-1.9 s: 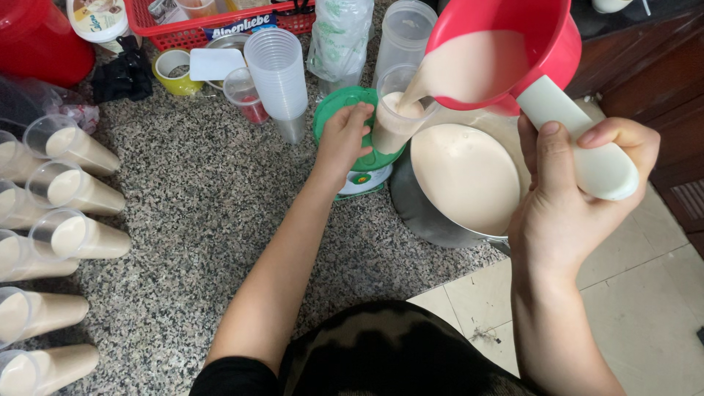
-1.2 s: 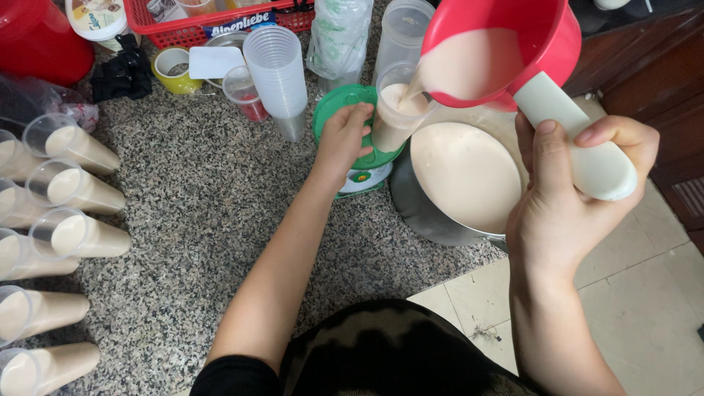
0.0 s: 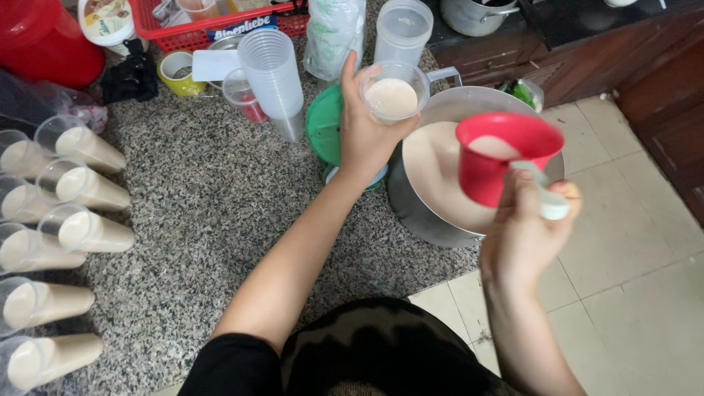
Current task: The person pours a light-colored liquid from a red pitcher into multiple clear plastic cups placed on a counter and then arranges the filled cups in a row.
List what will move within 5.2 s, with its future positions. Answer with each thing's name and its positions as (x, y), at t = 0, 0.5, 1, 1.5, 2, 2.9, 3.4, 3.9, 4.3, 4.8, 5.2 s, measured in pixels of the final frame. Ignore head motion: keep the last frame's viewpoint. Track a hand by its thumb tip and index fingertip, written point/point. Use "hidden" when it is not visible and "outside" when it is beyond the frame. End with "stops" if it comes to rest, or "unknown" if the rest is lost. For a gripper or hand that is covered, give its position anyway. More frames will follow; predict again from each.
red pitcher with white handle: (506, 157) (451, 165) (438, 149) (432, 145) (430, 163) (469, 172) (509, 142) (496, 56) (467, 46) (454, 44) (446, 43)
clear plastic cup: (393, 97) (222, 195) (87, 273) (63, 271) (75, 279) stops
clear plastic cup: hidden hidden hidden hidden hidden (270, 30) (375, 102) (388, 111) stops
left hand: (421, 114)/(350, 50) (266, 195)/(165, 194) (130, 243)/(57, 291) (110, 244)/(36, 304) (258, 162)/(256, 159) (256, 25)/(253, 46) (353, 87)/(353, 96) (371, 95)/(371, 111) (371, 96)/(372, 112) (361, 95)/(371, 112) (347, 94)/(363, 118)
right hand: (528, 176)/(555, 183) (480, 157)/(489, 165) (453, 153)/(452, 171) (449, 154)/(447, 168) (442, 162)/(463, 165) (479, 194)/(503, 201) (532, 220)/(557, 235) (507, 184)/(539, 205) (464, 172)/(487, 197) (440, 173)/(459, 188) (428, 175)/(442, 194)

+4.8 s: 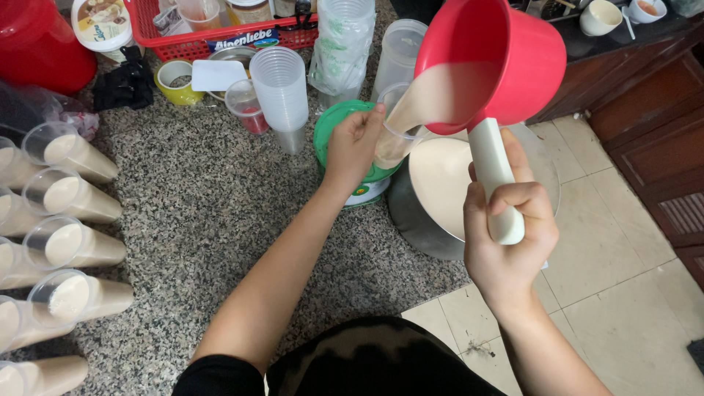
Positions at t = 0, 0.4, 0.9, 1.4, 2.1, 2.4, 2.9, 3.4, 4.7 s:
red pitcher with white handle: (489, 68) (481, 67) (471, 63) (479, 67) (464, 193) (469, 188) (539, 103) (489, 83) (486, 85)
left hand: (379, 110)/(386, 127) (365, 109)/(378, 132) (361, 112)/(377, 133) (360, 118)/(376, 135) (326, 165)/(342, 166) stops
right hand: (471, 186)/(494, 200) (460, 187)/(475, 205) (441, 196)/(459, 210) (486, 182)/(515, 198) (470, 224)/(475, 225) (520, 216)/(540, 212) (608, 207)/(661, 211) (520, 174)/(564, 187) (500, 174)/(535, 188)

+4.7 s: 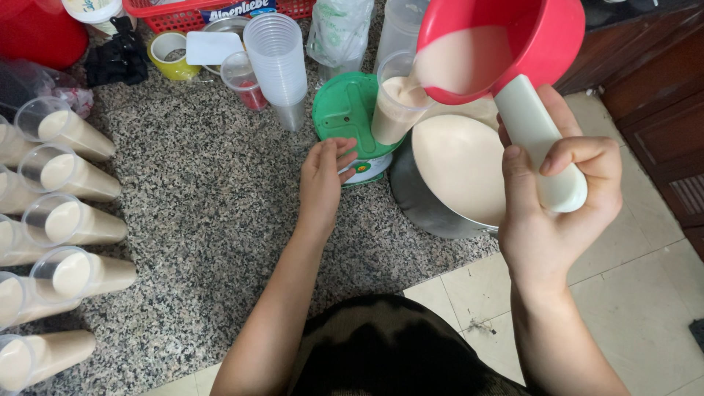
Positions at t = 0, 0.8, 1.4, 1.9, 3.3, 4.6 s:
red pitcher with white handle: (500, 46) (501, 45) (537, 83) (477, 145) (411, 131) (478, 169)
clear plastic cup: (399, 100) (399, 100) (401, 94) (389, 86) (62, 315) (73, 339)
left hand: (328, 142)/(344, 142) (332, 141)/(348, 142) (418, 128)/(357, 67) (423, 107)/(327, 47) (125, 273)/(77, 338) (244, 13)/(243, 38)
right hand: (512, 146)/(550, 160) (519, 140)/(554, 161) (609, 153)/(638, 161) (489, 158)/(512, 163) (418, 141)/(418, 141) (468, 197)/(479, 180)

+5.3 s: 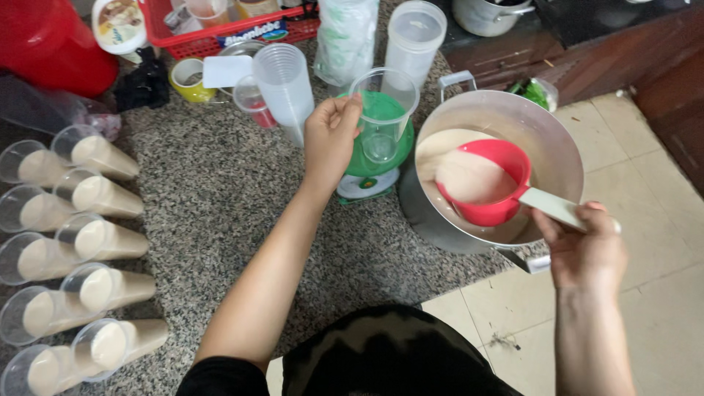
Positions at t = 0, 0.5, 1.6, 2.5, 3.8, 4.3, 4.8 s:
red pitcher with white handle: (485, 183) (556, 127) (497, 59) (490, 59) (484, 64) (492, 69) (515, 138)
clear plastic cup: (382, 112) (403, 116) (403, 119) (401, 119) (401, 119) (401, 119) (407, 111)
left hand: (355, 99)/(360, 108) (380, 104)/(380, 119) (356, 112)/(379, 125) (356, 123)/(376, 133) (349, 128)/(369, 137) (354, 132)/(367, 134) (433, 133)/(364, 74)
right hand: (587, 209)/(584, 203) (695, 225)/outside (595, 154)/(641, 156) (571, 154)/(619, 158) (554, 147)/(597, 156) (597, 145)/(635, 146) (594, 185)/(614, 195)

